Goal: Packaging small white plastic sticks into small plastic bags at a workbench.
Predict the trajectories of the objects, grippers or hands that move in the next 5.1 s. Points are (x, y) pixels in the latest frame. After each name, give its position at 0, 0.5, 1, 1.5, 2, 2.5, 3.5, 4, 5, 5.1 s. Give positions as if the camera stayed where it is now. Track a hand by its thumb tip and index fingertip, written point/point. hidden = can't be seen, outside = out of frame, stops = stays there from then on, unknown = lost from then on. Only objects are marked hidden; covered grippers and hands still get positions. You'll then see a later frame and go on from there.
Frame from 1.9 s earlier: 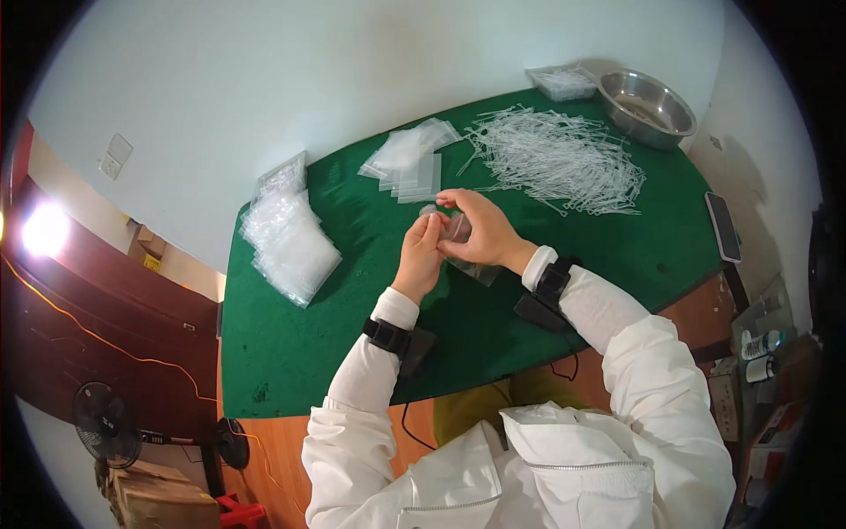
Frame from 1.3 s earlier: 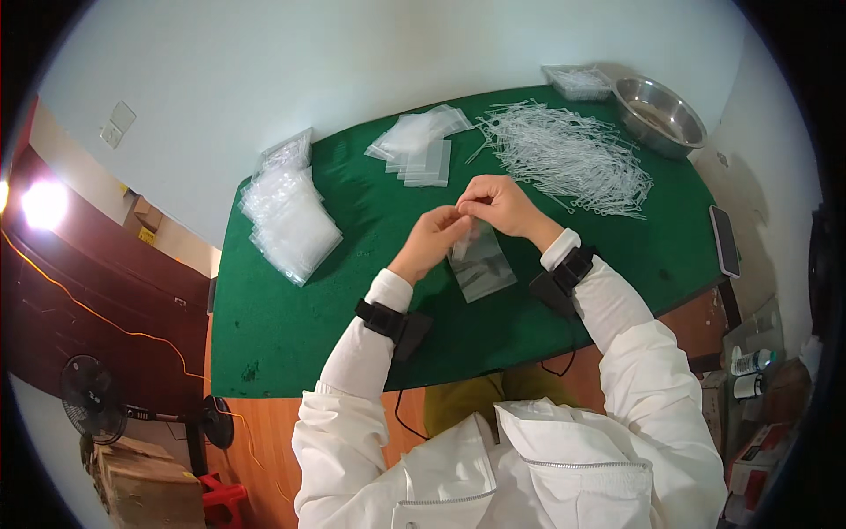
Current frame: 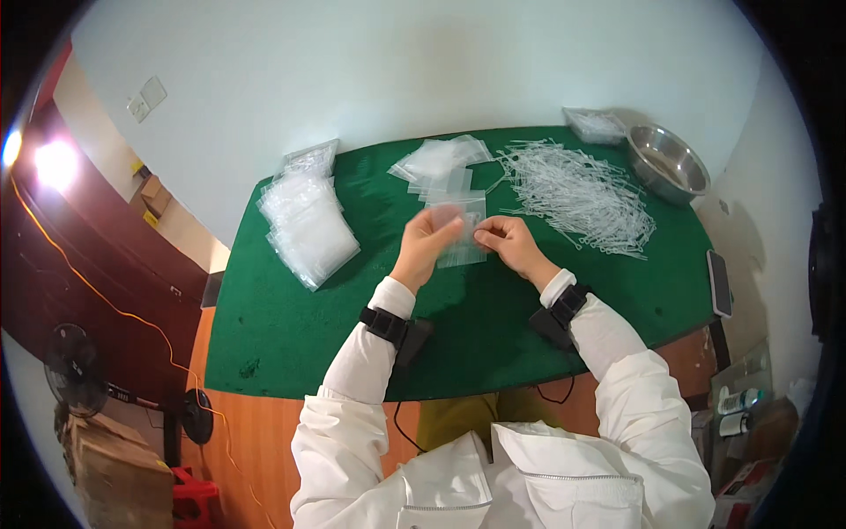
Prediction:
clear zip bag of white sticks: (457, 229) (454, 225) (456, 235) (471, 232) (458, 214) (486, 208) (472, 235) (490, 259) (493, 265) (492, 269)
left hand: (455, 222)/(454, 213) (464, 237)/(466, 233) (459, 226)/(464, 229) (453, 223)/(468, 224) (450, 216)/(462, 206) (459, 220)/(460, 203) (462, 226)/(464, 226) (472, 231)/(475, 235) (473, 248)/(470, 244) (475, 247)/(471, 243)
right hand: (478, 235)/(475, 236) (470, 249)/(474, 248) (475, 249)/(477, 249) (490, 222)/(491, 227) (470, 242)/(476, 210) (498, 214)/(488, 205) (489, 222)/(481, 229) (491, 220)/(488, 226) (487, 229)/(490, 232) (486, 230)/(488, 233)

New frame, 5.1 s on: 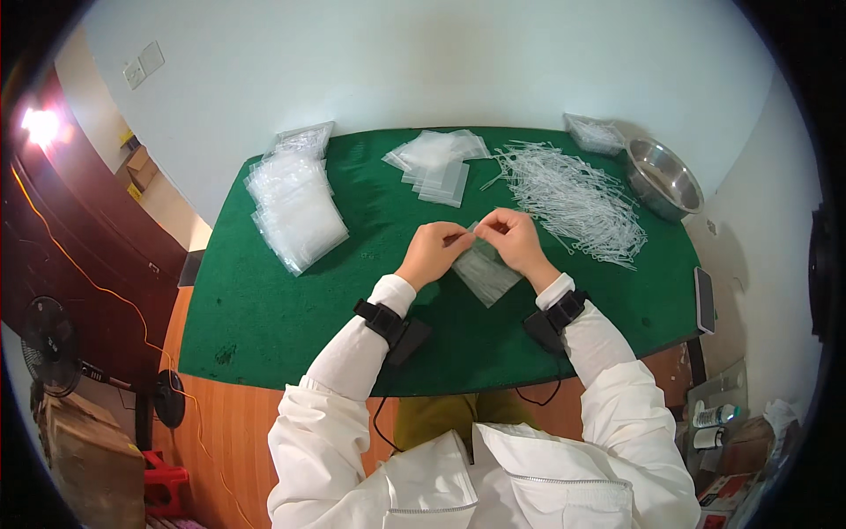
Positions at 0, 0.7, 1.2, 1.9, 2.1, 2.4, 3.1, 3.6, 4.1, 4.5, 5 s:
clear zip bag of white sticks: (484, 266) (491, 254) (488, 259) (490, 257) (489, 257) (484, 268) (496, 253) (492, 262) (494, 256) (486, 267) (472, 232)
left hand: (467, 242)/(464, 238) (463, 237)/(461, 233) (461, 238)/(456, 238) (459, 238)/(455, 236) (459, 241)/(456, 236) (471, 241)/(468, 233) (463, 239)/(459, 236) (465, 241)/(462, 237) (461, 238)/(457, 236) (470, 242)/(463, 240) (444, 216)/(441, 220)
right hand: (481, 226)/(482, 228) (491, 217)/(491, 218) (482, 226)/(482, 219) (494, 224)/(496, 224) (490, 225)/(491, 225) (479, 234)/(480, 232) (497, 215)/(498, 214) (474, 240)/(474, 235) (495, 221)/(497, 220) (476, 229)/(479, 230) (488, 218)/(488, 226)

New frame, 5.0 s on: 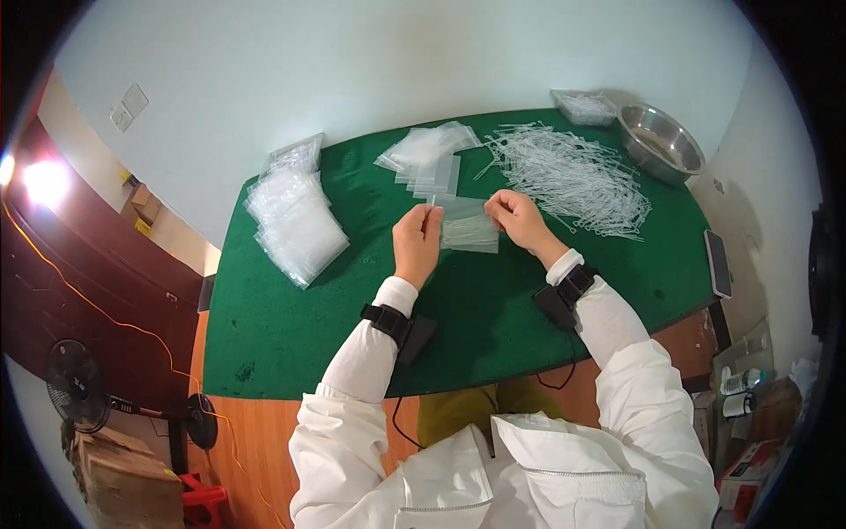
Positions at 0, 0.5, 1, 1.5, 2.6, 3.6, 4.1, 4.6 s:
clear zip bag of white sticks: (467, 225) (477, 220) (372, 232) (316, 243) (313, 226) (315, 250) stops
left hand: (439, 212)/(437, 216) (457, 218)/(453, 226) (354, 239)/(348, 247) (303, 257)/(287, 261) (334, 249)/(290, 219) (413, 223)/(389, 182) (438, 220)/(419, 199) (435, 221)/(420, 204)
right hand: (485, 207)/(486, 215) (500, 185)/(505, 193) (494, 194)/(502, 206) (488, 197)/(500, 210) (505, 194)/(516, 185) (532, 197)/(533, 196) (514, 200)/(514, 203) (520, 187)/(522, 188)

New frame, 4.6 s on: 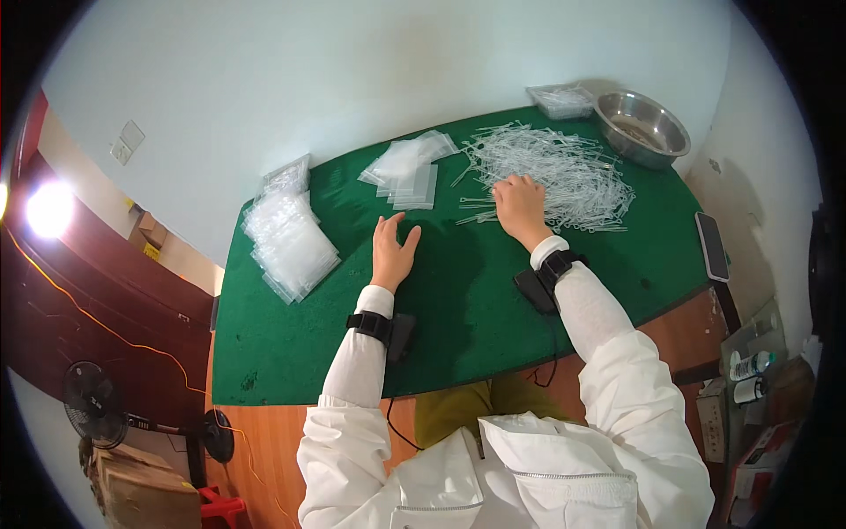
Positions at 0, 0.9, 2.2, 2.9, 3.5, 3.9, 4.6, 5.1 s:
bunch of white plastic sticks: hidden (423, 224) (397, 230) (401, 231) (385, 233) (415, 229) (424, 227) (388, 237)
left hand: (416, 230)/(402, 216) (430, 224)/(450, 226) (392, 217)/(402, 211) (399, 217)/(413, 217) (379, 218)/(393, 222) (409, 214)/(428, 216) (414, 217)/(435, 214) (386, 219)/(400, 224)
right hand: (496, 189)/(499, 190) (429, 236)/(429, 254) (472, 213)/(474, 209) (467, 207)/(466, 199) (479, 209)/(486, 209) (441, 227)/(442, 232) (436, 241)/(438, 243) (492, 253)/(447, 268)

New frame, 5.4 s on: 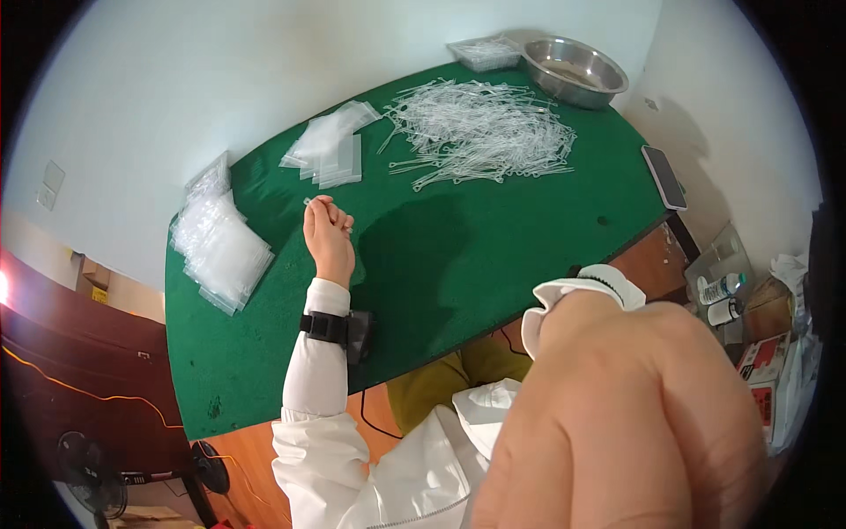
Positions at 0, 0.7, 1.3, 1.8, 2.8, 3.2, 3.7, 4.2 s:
bunch of white plastic sticks: (324, 213) (325, 211) (325, 209) (331, 210) (333, 212) (332, 211) (342, 208) (366, 207)
left hand: (314, 198)/(330, 201) (315, 197)/(332, 199) (318, 195)/(336, 195) (323, 196)/(341, 191) (331, 200)/(346, 196) (325, 198)/(344, 194) (332, 194)/(351, 187) (355, 198)/(378, 193)
right hand: (663, 274)/(599, 323) (566, 297)/(483, 312) (522, 304)/(436, 286) (429, 136)/(424, 131) (423, 166)/(425, 164) (405, 184)/(401, 181) (388, 214)/(390, 218) (381, 221)/(384, 227)

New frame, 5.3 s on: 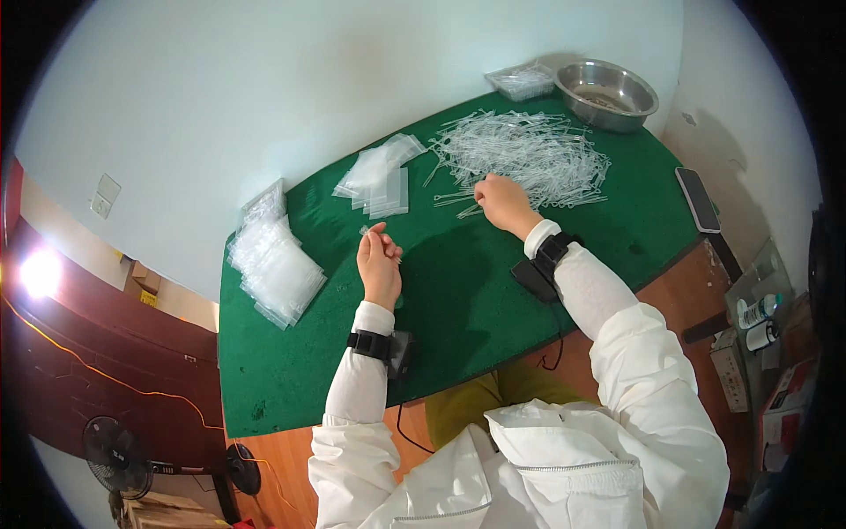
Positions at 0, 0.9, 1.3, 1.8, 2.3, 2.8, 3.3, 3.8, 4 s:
bunch of white plastic sticks: (377, 243) (396, 236) (403, 237) stops
left hand: (369, 230)/(383, 225) (381, 225)/(400, 219) (394, 228)/(410, 226) (393, 232)/(410, 227) (390, 232)/(406, 227) (392, 231)/(411, 226) (391, 225)/(410, 220) stops
right hand: (479, 202)/(480, 201) (464, 208)/(462, 207) (449, 205)/(442, 200) (426, 258)/(417, 253) (425, 261)/(414, 255) (428, 259)/(424, 252) unknown

